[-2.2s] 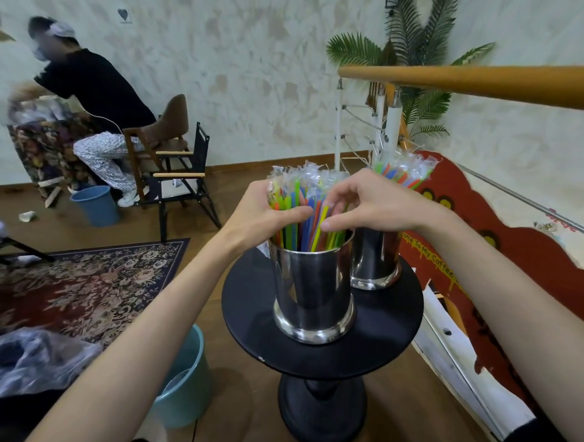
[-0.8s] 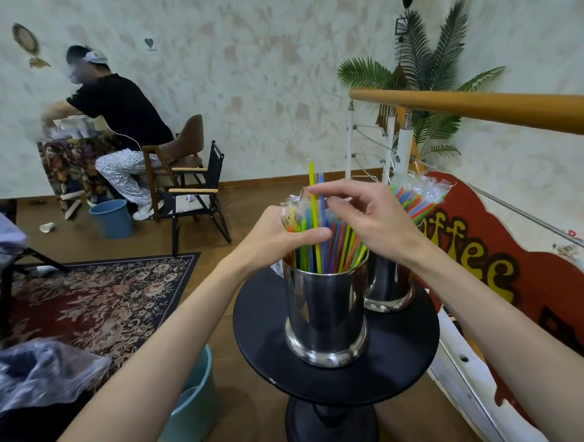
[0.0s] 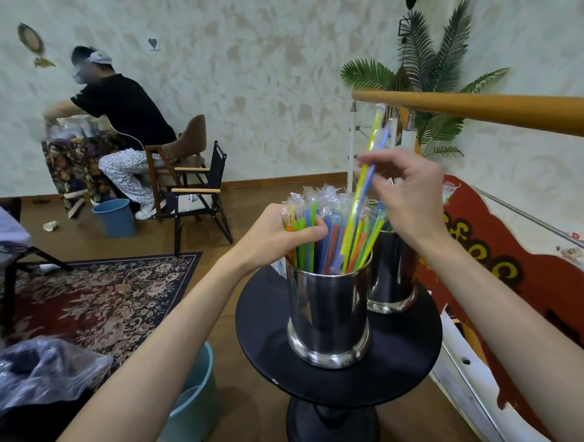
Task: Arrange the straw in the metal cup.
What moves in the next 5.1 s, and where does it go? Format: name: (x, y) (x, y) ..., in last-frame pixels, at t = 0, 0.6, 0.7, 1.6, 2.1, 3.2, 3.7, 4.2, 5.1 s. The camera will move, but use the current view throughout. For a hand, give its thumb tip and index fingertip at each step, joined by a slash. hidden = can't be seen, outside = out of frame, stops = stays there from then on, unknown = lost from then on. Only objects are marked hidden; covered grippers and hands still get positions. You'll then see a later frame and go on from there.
yellow wrapped straw: (360, 182) (321, 204) (316, 213) hidden hidden hidden hidden hidden hidden
blue wrapped straw: (362, 196) (321, 181) (318, 195) (303, 228) (303, 234) (304, 232) (311, 233) (305, 231) (298, 231)
green wrapped straw: hidden hidden hidden hidden hidden (335, 232) (333, 218) (338, 214) (327, 204)
yellow wrapped straw: hidden hidden hidden (371, 242) (346, 244) (340, 232) (338, 220) (344, 212) (337, 194)
left hand: (323, 226)/(320, 231) (314, 220)/(309, 210) (315, 222)/(309, 209) (327, 216)/(319, 209) (322, 222)/(308, 172) (319, 237)/(324, 216) (336, 227)/(337, 226) (329, 214)/(326, 225) (324, 214)/(322, 195)
right hand: (365, 173)/(360, 154) (310, 225)/(332, 240) (307, 239)/(332, 250) (373, 241)/(377, 222) (345, 238)/(350, 222) (336, 211)/(354, 197) (338, 190)/(334, 182) (351, 199)/(339, 183) (319, 243)/(332, 249)

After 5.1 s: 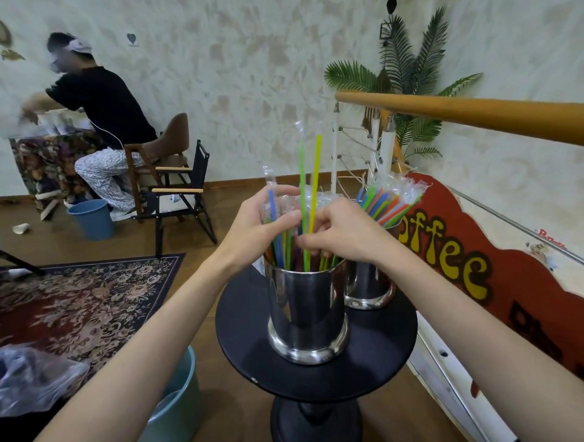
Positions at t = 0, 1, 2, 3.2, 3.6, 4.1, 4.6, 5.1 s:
blue wrapped straw: (276, 230) (269, 227) (270, 232) (266, 224) (265, 223) (267, 228) (265, 228) hidden
yellow wrapped straw: (314, 193) (280, 219) (282, 241) (282, 233) (282, 236) (281, 235) hidden hidden
yellow wrapped straw: hidden hidden (330, 234) (390, 137) (296, 191) (291, 209) (278, 217) (277, 230)
left hand: (301, 212)/(300, 193) (289, 212)/(286, 210) (297, 204)/(284, 221) (288, 210)/(284, 200) (285, 211)/(284, 204) (291, 211)/(285, 194) (289, 217)/(274, 170) (267, 181)/(283, 216)
right hand: (297, 241)/(309, 247) (319, 259)/(326, 256) (321, 220)/(337, 230) (339, 155)/(338, 142) (290, 230)/(305, 244) (292, 257)/(297, 253) (332, 233)/(348, 239) (332, 229)/(342, 235)

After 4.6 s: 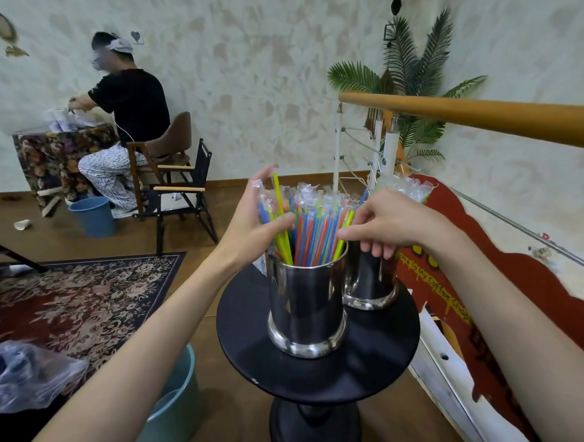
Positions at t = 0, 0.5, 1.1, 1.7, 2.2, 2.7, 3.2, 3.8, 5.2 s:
yellow wrapped straw: (282, 217) (281, 230) (284, 239) (293, 242) hidden hidden hidden hidden hidden
yellow wrapped straw: (344, 234) (341, 234) (322, 236) (319, 236) (319, 237) (313, 238) (306, 239) (295, 235) hidden
left hand: (292, 217)/(278, 169) (271, 180)/(286, 216) (283, 187)/(289, 215) (293, 197)/(297, 213) (308, 234)/(294, 223) (302, 226)/(296, 220) (300, 224)/(308, 213) (304, 218)/(293, 211) (301, 214)/(298, 213)
right hand: (336, 233)/(352, 240) (335, 230)/(346, 236) (315, 231)/(320, 231) (310, 231)/(321, 223) (310, 234)/(320, 224) (303, 238)/(315, 233) (300, 235)/(302, 233) (309, 236)/(304, 230) (326, 178)/(326, 185)

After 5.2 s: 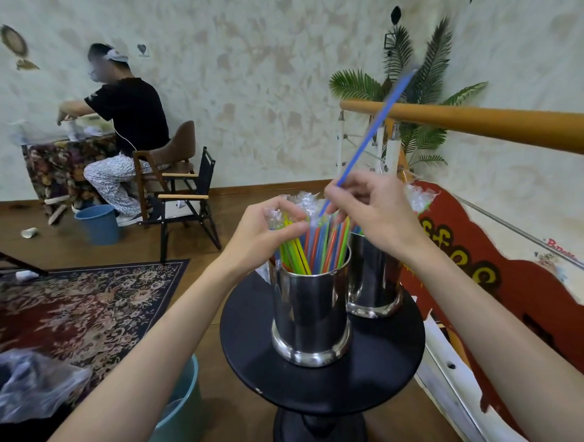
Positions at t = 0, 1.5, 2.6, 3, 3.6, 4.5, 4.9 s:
blue wrapped straw: (367, 139) (301, 244) hidden hidden hidden hidden hidden
blue wrapped straw: hidden hidden (324, 221) (316, 223) (390, 133) (292, 226) (298, 244)
left hand: (304, 222)/(301, 221) (320, 239)/(302, 228) (293, 215)/(287, 186) (299, 227)/(300, 225) (310, 225)/(304, 210) (302, 217)/(287, 175) (309, 230)/(296, 226)
right hand: (329, 187)/(328, 194) (311, 244)/(319, 247) (322, 209)/(337, 199) (321, 214)/(309, 210) (347, 171)/(343, 168) (309, 238)/(322, 245) (304, 239)/(320, 244)

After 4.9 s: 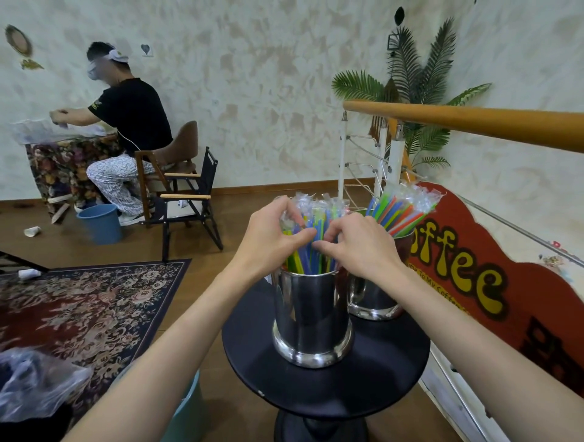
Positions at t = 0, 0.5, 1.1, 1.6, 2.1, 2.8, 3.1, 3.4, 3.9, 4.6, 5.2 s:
blue wrapped straw: hidden hidden hidden hidden hidden (325, 234) (319, 237) (315, 239) (341, 192) (314, 202) (296, 222)
left hand: (314, 230)/(300, 226) (316, 235)/(298, 228) (308, 229)/(297, 222) (313, 230)/(301, 211) (317, 231)/(310, 204) (315, 227)/(309, 201) (313, 227)/(309, 202) (313, 228)/(308, 202) (309, 213)/(308, 214) (305, 206)/(303, 180) (297, 208)/(297, 178)
right hand: (308, 240)/(324, 245) (312, 241)/(319, 244) (314, 238)/(320, 242) (317, 239)/(327, 243) (310, 243)/(320, 242) (325, 225)/(337, 214) (320, 234)/(327, 226) (324, 227)/(318, 229) (349, 176)/(344, 153) (302, 247)/(317, 254) (318, 241)/(330, 242)

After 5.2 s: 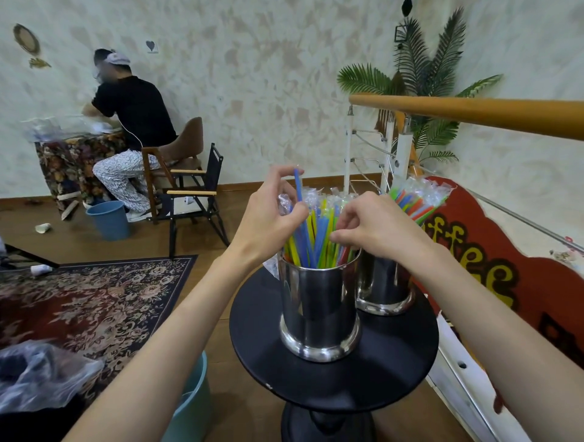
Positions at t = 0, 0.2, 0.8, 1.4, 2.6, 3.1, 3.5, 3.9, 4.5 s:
blue wrapped straw: (303, 216) (300, 216) (307, 245) hidden hidden hidden hidden hidden hidden
left hand: (304, 202)/(304, 172) (303, 205)/(295, 168) (318, 202)/(309, 228) (327, 231)/(317, 218) (333, 232)/(321, 217) (317, 231)/(320, 218) (316, 230)/(321, 213) (336, 228)/(326, 221) (317, 234)/(319, 220)
right hand: (326, 235)/(337, 236) (325, 232)/(343, 246) (346, 237)/(361, 215) (339, 233)/(365, 205) (324, 234)/(338, 231) (334, 233)/(337, 234) (335, 232)/(334, 231) (328, 238)/(329, 233) (328, 234)/(333, 229)

